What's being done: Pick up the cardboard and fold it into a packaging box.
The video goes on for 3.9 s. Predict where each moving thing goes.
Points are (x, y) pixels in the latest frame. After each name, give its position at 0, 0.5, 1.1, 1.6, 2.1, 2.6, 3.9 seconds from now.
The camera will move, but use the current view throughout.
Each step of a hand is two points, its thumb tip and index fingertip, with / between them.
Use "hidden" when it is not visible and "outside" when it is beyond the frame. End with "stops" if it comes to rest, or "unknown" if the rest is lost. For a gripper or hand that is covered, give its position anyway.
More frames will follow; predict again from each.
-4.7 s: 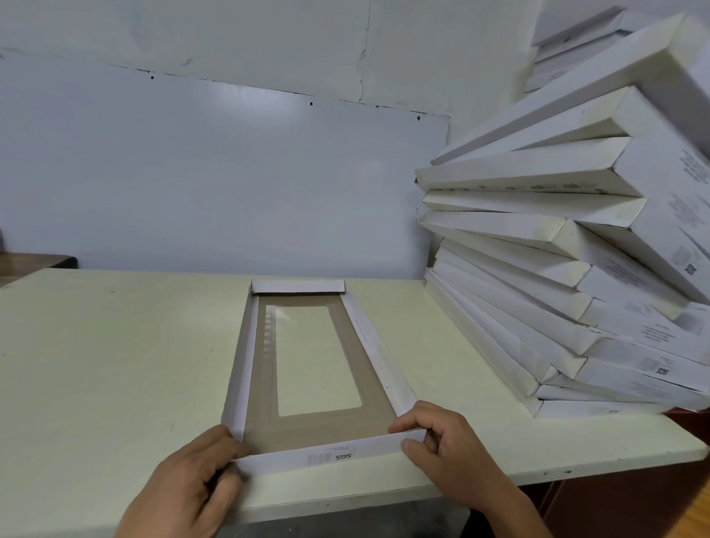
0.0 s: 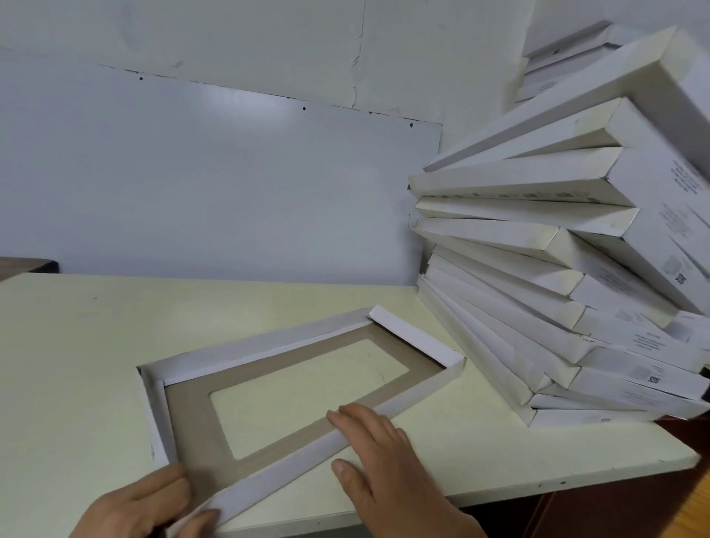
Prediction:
right hand: (336, 459)/(323, 408) (409, 422)/(416, 423) (436, 416)/(432, 421) stops

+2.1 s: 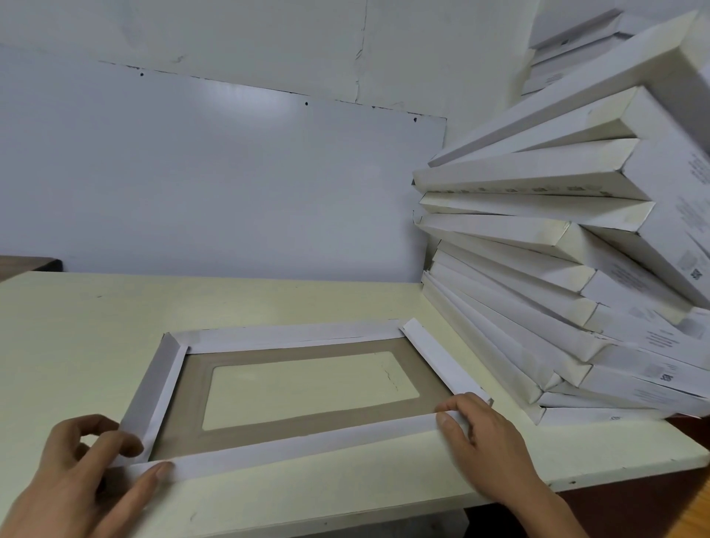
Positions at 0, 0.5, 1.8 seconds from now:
left hand: (162, 476)/(147, 453) (166, 483)/(149, 458) (161, 476)/(138, 472)

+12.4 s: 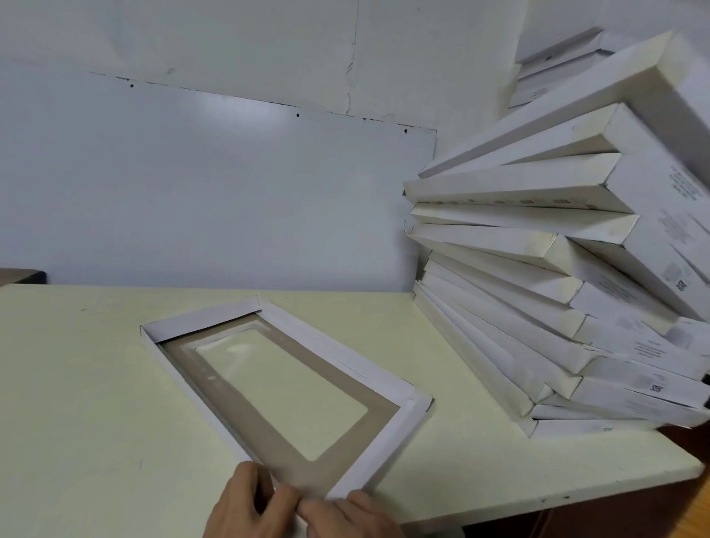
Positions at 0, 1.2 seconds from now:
white cardboard box lid with window: (283, 394) (266, 397)
left hand: (264, 463)/(267, 499) (133, 413)/(128, 439)
right hand: (277, 484)/(299, 501) (425, 478)/(425, 472)

